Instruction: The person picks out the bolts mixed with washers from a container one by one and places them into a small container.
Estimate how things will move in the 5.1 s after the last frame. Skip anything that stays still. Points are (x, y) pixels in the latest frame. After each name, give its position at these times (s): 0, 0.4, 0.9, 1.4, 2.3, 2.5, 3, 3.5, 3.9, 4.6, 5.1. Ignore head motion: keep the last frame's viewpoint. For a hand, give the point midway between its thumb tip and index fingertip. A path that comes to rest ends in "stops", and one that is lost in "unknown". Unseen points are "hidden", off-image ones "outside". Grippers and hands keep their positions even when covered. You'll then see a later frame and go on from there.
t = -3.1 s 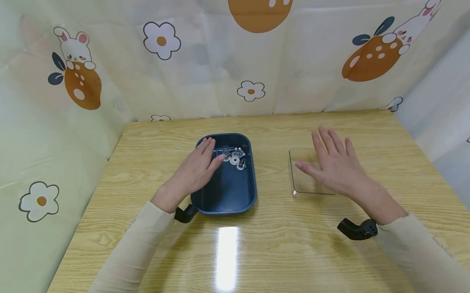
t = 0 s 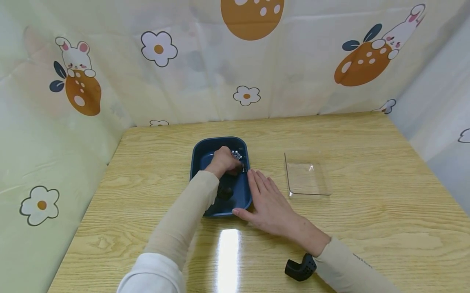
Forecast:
silver bolt: hidden hidden hidden (241, 162) (245, 157) (248, 153) (260, 152) (277, 156) (295, 159) (307, 165) (311, 169)
left hand: (248, 165) (249, 165) (249, 163) (251, 160) (253, 152) (256, 148) (269, 146) (287, 150) (304, 153) (316, 159) (319, 165)

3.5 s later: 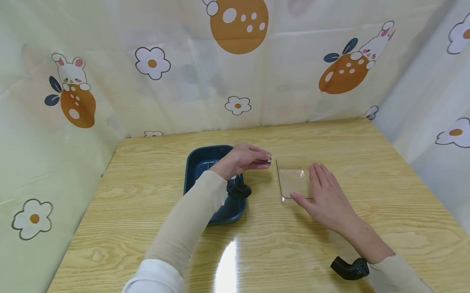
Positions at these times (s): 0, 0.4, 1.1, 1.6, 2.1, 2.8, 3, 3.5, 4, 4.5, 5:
silver bolt: (268, 161) (285, 163) (297, 169) (301, 173) (302, 181) stops
left hand: (277, 155) (293, 158) (305, 163) (308, 169) (309, 168) (312, 169) (312, 171) (298, 157) (272, 150) (257, 150) (244, 153)

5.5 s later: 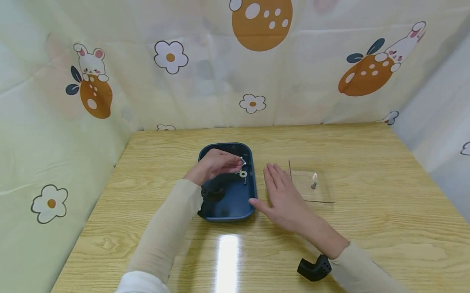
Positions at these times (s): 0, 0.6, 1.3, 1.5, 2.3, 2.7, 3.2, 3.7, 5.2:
silver bolt: (245, 181) (245, 181) (248, 179) (248, 179) (248, 178) (246, 174) (246, 170) (246, 163) (277, 159)
left hand: (249, 159) (248, 171) (255, 173) (256, 173) (257, 172) (255, 169) (254, 162) (253, 158) (286, 154)
right hand: (265, 182) (254, 190) (254, 190) unknown

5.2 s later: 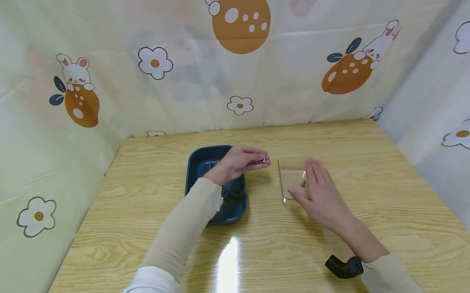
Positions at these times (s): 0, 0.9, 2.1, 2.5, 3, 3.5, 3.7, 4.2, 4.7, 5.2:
silver bolt: (264, 159) (290, 165) (301, 173) stops
left hand: (273, 154) (299, 161) (295, 159) (285, 155) (265, 151) (246, 148) (241, 148) (235, 154) (238, 158) (242, 160)
right hand: (304, 173) (314, 179) (314, 178) (308, 173) (293, 172) (274, 174) (268, 176) (254, 186) unknown

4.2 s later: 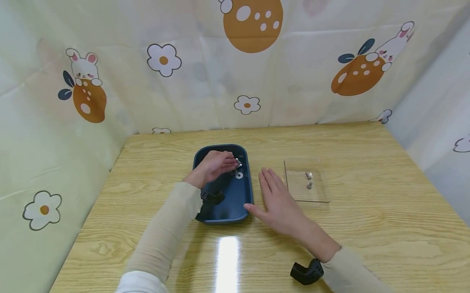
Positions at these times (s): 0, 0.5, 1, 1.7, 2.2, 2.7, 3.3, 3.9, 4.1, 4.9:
silver bolt: hidden hidden hidden (245, 170) (243, 169) (242, 166) (246, 156) (258, 156) (265, 157) (296, 162)
left hand: (241, 154) (244, 158) (248, 160) (252, 162) (250, 162) (249, 160) (252, 152) (264, 151) (271, 152) (302, 157)

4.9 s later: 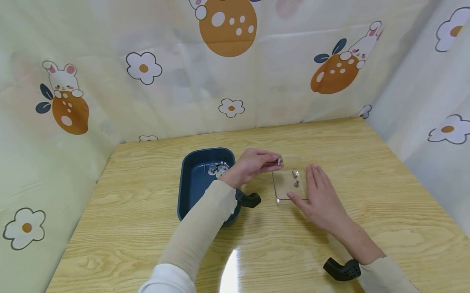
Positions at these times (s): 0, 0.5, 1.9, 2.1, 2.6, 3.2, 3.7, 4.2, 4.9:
silver bolt: (279, 161) (292, 170) (283, 173) stops
left hand: (285, 156) (293, 160) (263, 152) (254, 151) (233, 151) (219, 154) (216, 158) (217, 158) (228, 165)
right hand: (305, 178) (306, 179) (289, 175) (281, 175) (257, 181) (240, 192) unknown

